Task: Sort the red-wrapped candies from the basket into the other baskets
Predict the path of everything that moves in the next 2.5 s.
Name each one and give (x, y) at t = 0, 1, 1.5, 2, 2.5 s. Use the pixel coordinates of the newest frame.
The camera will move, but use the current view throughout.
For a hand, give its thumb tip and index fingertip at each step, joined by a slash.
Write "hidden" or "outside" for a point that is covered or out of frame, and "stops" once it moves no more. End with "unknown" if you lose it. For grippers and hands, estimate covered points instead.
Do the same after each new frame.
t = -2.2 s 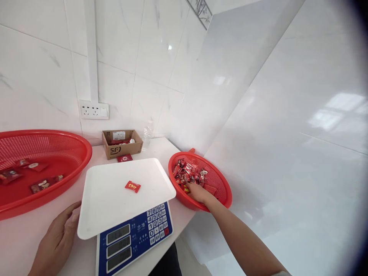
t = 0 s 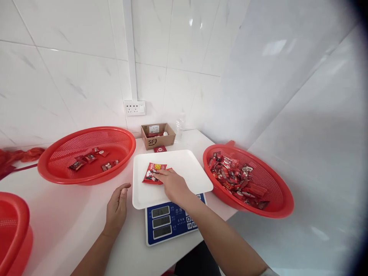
small orange-red candy: hidden (181, 173) (186, 172) (193, 177) (198, 184)
right hand: (164, 183)/(150, 175) (180, 165)/(176, 165) (184, 164)/(186, 162) (193, 172)/(190, 173) (197, 180)/(200, 186)

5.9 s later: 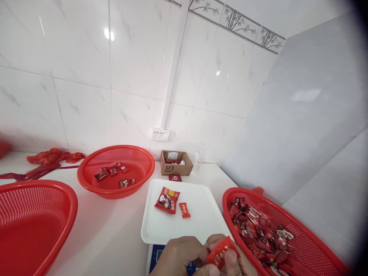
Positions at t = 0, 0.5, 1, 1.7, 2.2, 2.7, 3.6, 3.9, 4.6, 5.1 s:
small orange-red candy: (185, 210) (185, 210) (185, 210) (185, 210) (185, 210) (188, 201) (193, 202) stops
small orange-red candy: (222, 254) (221, 253) (214, 248) (205, 206) stops
small orange-red candy: hidden hidden hidden hidden hidden hidden hidden hidden (238, 221) (210, 219)
dark red candy with white print: hidden hidden hidden hidden hidden hidden hidden hidden (219, 229) (195, 221)
red snack packet with white edges: hidden hidden hidden hidden hidden hidden hidden hidden (211, 213) (176, 204)
left hand: (217, 268)/outside (209, 258)/(207, 274) (206, 244)/(196, 267) (164, 201)/(171, 205) (128, 174)/(135, 168) (137, 176)/(145, 169) (140, 177)/(148, 170) (142, 178)/(150, 172) (184, 206)/(186, 198) (179, 199)/(179, 197)

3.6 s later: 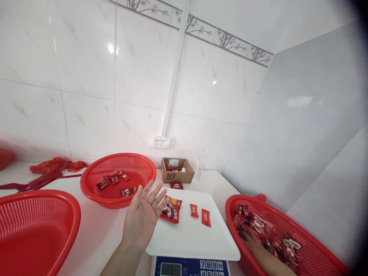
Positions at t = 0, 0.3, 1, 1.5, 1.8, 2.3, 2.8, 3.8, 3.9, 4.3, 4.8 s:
small orange-red candy: hidden hidden (242, 229) (215, 227) (214, 224) (215, 216) (210, 215) (199, 213) (191, 210) (188, 213) (188, 213)
dark red candy with white print: hidden hidden (223, 238) (199, 230) (196, 227) (192, 225) (192, 225) (192, 225) (192, 225) (193, 222) (199, 221)
red snack packet with white edges: hidden hidden (215, 221) (180, 212) (170, 203) (167, 202) stops
left hand: (143, 186)/(151, 179) (146, 187)/(154, 180) (188, 214)/(189, 206) (183, 207)/(182, 206) (172, 198)/(171, 199) (169, 196)/(167, 197) stops

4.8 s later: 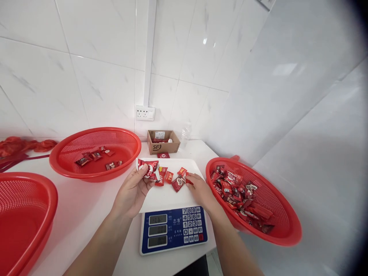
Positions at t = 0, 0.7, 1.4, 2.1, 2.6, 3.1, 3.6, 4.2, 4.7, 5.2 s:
red snack packet with white edges: (148, 169) (178, 189) (186, 206) (189, 210) (186, 206) (181, 214) (183, 217) (189, 218) (187, 213) (188, 208)
left hand: (149, 165)/(148, 166) (178, 188)/(178, 186) (185, 197)/(174, 210) (186, 199)/(185, 207) (187, 204)/(194, 205) (190, 216)/(181, 227) (185, 206)/(183, 216) (189, 207)/(183, 210) (187, 202)/(183, 207) (189, 205)/(189, 205)
right hand: (189, 181)/(183, 176) (175, 193)/(170, 187) (180, 208)/(182, 212) (189, 203)/(181, 213) (190, 202)/(185, 216) (190, 220)/(181, 228) (184, 220)/(185, 231) (185, 217)/(189, 228) (187, 214)/(190, 227) (195, 216)/(187, 216)

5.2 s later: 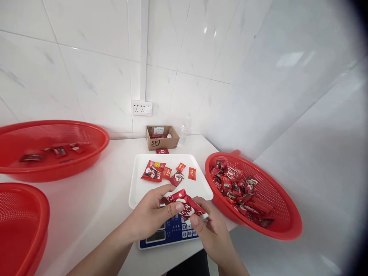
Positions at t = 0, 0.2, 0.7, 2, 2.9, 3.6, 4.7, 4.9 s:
large red snack packet with yellow label: (154, 171) (154, 171) (154, 171) (154, 171) (154, 171) (154, 171) (156, 181) (162, 187)
red snack packet with white edges: (184, 205) (180, 215) (188, 214) (187, 207) (174, 203) (183, 182) (179, 172) (179, 172)
left hand: (185, 203)/(186, 202) (184, 217)/(186, 213) (187, 216)/(185, 210) (184, 208)/(186, 208) (186, 204)/(182, 210) (146, 167)/(149, 158) (138, 167)/(145, 161) (140, 167)/(147, 162)
right hand: (191, 213)/(184, 213) (179, 226)/(179, 220) (178, 213)/(184, 223) (188, 208)/(186, 212) (176, 214)/(173, 210) (176, 187)/(181, 171) (161, 196)/(159, 194) (169, 193)/(171, 198)

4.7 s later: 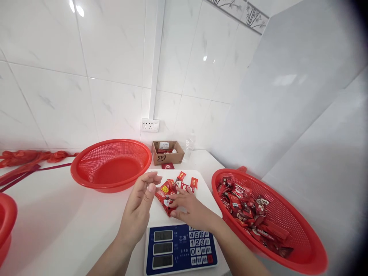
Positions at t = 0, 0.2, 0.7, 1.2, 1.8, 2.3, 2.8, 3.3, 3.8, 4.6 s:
large red snack packet with yellow label: (167, 197) (173, 203) (180, 204) (175, 198) (178, 206) (179, 207) (181, 210) (180, 207) (187, 196) (197, 199)
small orange-red candy: (194, 182) (194, 182) (194, 182) (194, 182) (186, 181) hidden hidden hidden hidden (179, 205)
small orange-red candy: (171, 182) (171, 182) (171, 182) (171, 182) (169, 184) (169, 186) (169, 191) (170, 189) (170, 192) (170, 192)
red snack packet with white edges: (186, 189) (186, 189) (186, 189) hidden hidden hidden hidden (185, 186) (197, 184) (197, 184)
left hand: (152, 183)/(157, 176) (154, 183)/(158, 178) (156, 184)/(161, 179) (157, 183)/(162, 180) (156, 185)/(162, 181) (157, 185)/(162, 181) (159, 185)/(164, 181) (159, 184)/(164, 181) (160, 184)/(165, 181) (163, 185)/(167, 181)
right hand: (170, 214)/(167, 211) (177, 211)/(179, 216) (182, 211)/(183, 206) (173, 206)/(173, 183) (169, 204)/(170, 183) (166, 197)/(166, 181) (166, 200)/(166, 184) (172, 226)/(167, 195) (184, 199)/(181, 185) (174, 193)/(174, 196)

